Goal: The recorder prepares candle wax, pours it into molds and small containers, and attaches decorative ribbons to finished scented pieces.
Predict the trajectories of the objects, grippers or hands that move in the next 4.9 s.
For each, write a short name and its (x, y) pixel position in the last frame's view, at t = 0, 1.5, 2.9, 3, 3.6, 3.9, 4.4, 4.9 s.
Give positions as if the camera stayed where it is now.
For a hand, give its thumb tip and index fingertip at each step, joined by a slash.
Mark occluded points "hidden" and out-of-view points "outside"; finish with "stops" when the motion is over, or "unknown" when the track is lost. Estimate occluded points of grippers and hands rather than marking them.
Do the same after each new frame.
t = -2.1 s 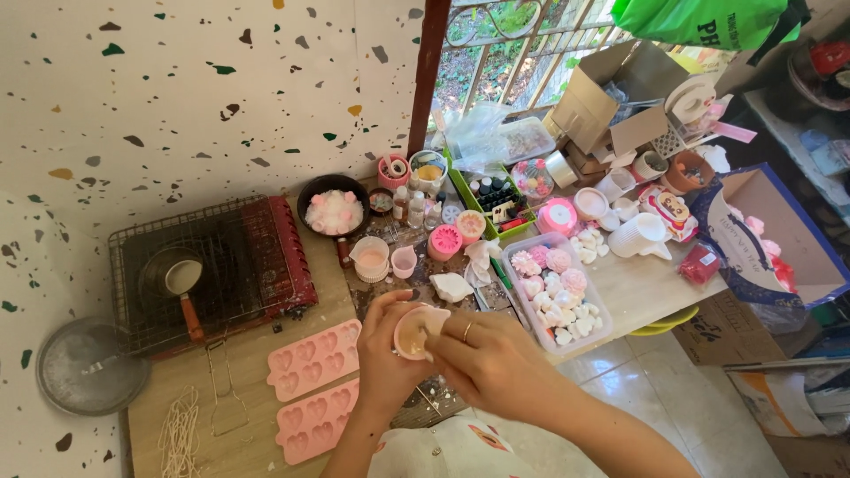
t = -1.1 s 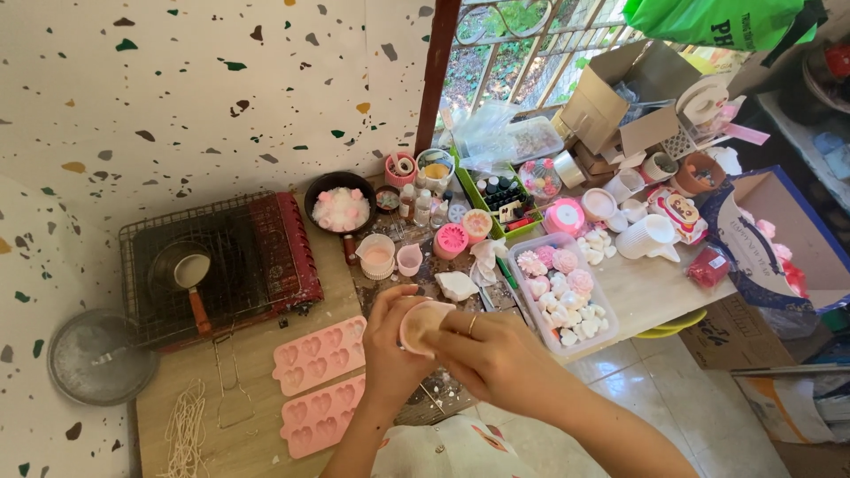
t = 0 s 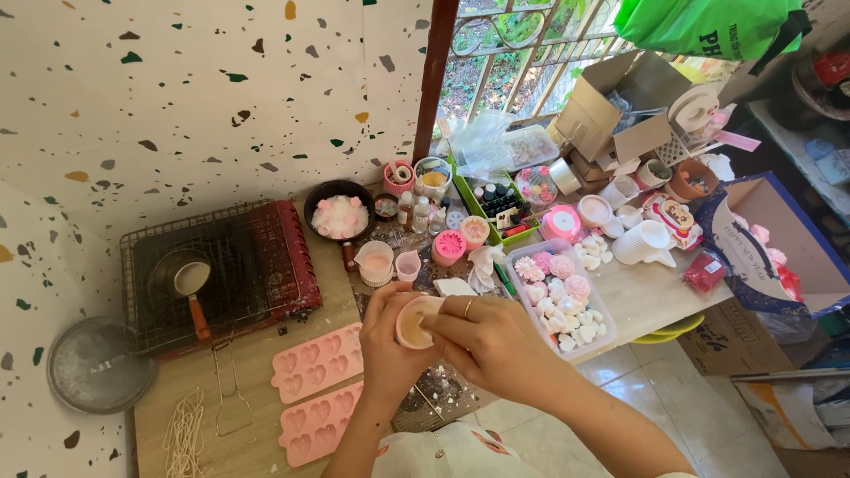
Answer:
small pink pouring cup: (417, 323) (410, 319) (407, 320) (407, 320) (403, 320) stops
thin metal stirring tool: (420, 323) hidden (408, 328) (407, 328) (405, 329) (404, 330) (402, 331) hidden
left hand: (446, 340)/(423, 298) (447, 332)/(419, 291) (442, 333)/(417, 291) (443, 333)/(417, 291) (439, 331)/(412, 293) (434, 329)/(410, 294) (432, 332)/(407, 296) (429, 334)/(406, 295)
right hand: (438, 350)/(427, 335) (426, 329)/(428, 322) (422, 332)/(427, 325) stops

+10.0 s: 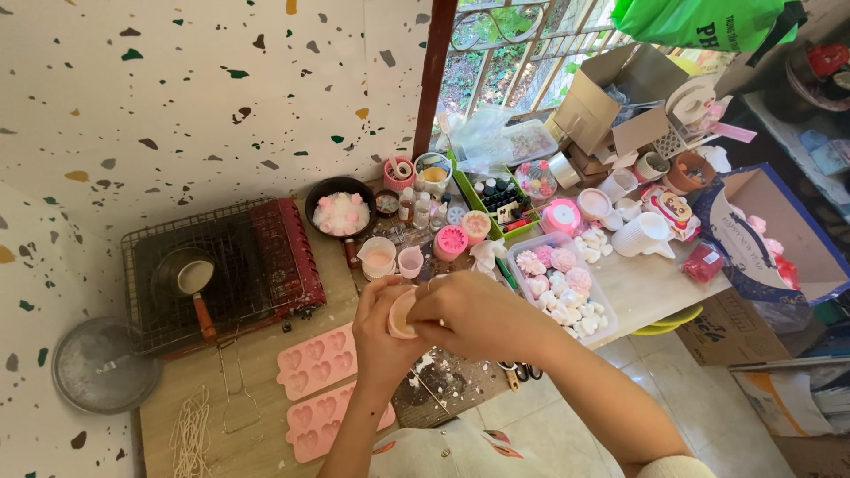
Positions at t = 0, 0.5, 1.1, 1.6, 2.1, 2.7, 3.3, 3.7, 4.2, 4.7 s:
thin metal stirring tool: hidden (407, 321) (406, 313) (405, 307) hidden hidden hidden hidden hidden (389, 326)
right hand: (420, 322)/(420, 316) (424, 322)/(429, 316) (419, 314)/(416, 309) (420, 317)/(418, 311) (422, 322)/(423, 317) (416, 322)/(422, 319) (414, 320)/(414, 314) (415, 320)/(413, 314) (422, 317)/(417, 311) (397, 336)/(408, 279)

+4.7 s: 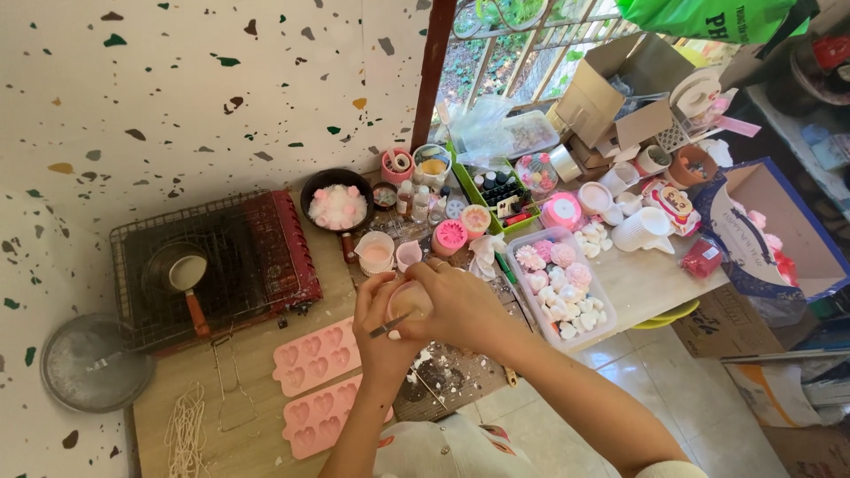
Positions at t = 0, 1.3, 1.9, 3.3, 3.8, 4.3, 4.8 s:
small pink pouring cup: (408, 307) (392, 316) stops
thin metal stirring tool: (389, 325) hidden (397, 299) hidden hidden hidden hidden
left hand: (432, 319)/(407, 280) (368, 361)/(361, 341) (392, 371)/(382, 327) (397, 369)/(389, 325) (403, 370)/(391, 327) stops
right hand: (397, 336)/(409, 277) (382, 322)/(385, 289) (397, 299)/(394, 293) (390, 310)/(395, 309) stops

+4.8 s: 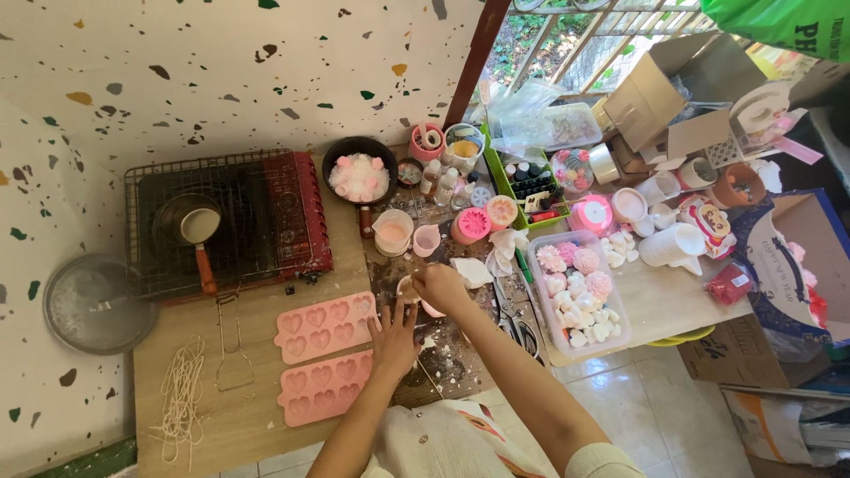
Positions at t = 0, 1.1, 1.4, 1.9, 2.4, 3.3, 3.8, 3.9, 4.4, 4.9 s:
left hand: (418, 348)/(412, 304) (416, 348)/(413, 302) (416, 348)/(413, 301) (419, 347)/(414, 300) (418, 348)/(415, 301) (417, 345)/(415, 300) (471, 342)/(463, 306) (488, 358)/(481, 321) (507, 298)/(539, 287) (569, 300)/(567, 300)
right hand: (414, 286)/(420, 287) (417, 288)/(421, 289) (419, 288)/(420, 287) (417, 288)/(419, 286) (421, 288)/(423, 288) (443, 290)/(452, 264) (488, 341)/(463, 340) (487, 351)/(470, 338) (586, 340)/(611, 309) (679, 335)/(691, 333)

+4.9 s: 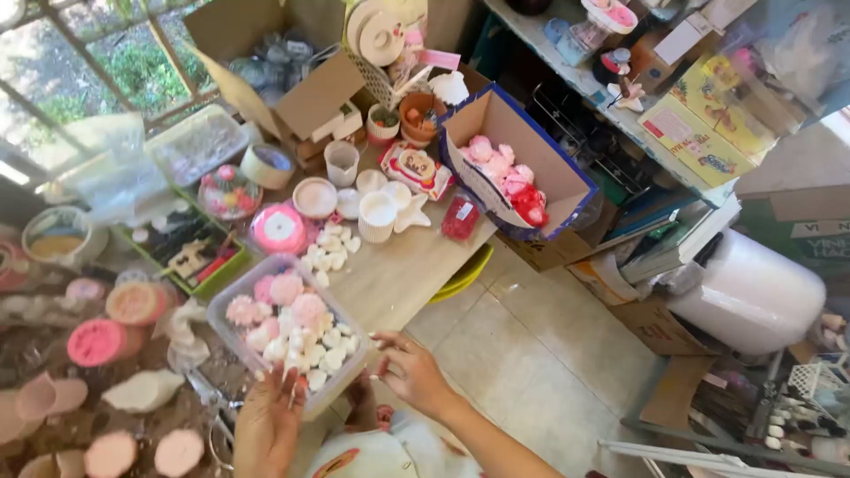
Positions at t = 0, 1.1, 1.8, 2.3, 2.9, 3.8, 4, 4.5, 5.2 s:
plastic packet of red pouches: (460, 216) (518, 272) (509, 268) (505, 254) (508, 223) (494, 233) stops
red organza pouch: hidden hidden hidden hidden hidden (438, 257) (419, 265) (390, 311) (297, 361)
left hand: (256, 373)/(267, 368) (525, 282)/(509, 259) (514, 284)/(510, 257) (470, 292)/(456, 279) (458, 290)/(450, 284) (435, 259)/(434, 259) (424, 269)/(424, 268) (384, 313)/(368, 302) (317, 359)/(285, 355)
right hand: (377, 376)/(386, 370) (522, 293)/(536, 267) (537, 256)/(525, 248) (508, 239)/(504, 238) (520, 177)/(519, 174) (445, 255)/(440, 249) (425, 263)/(418, 263) (403, 310)/(386, 307) (343, 326)/(329, 309)

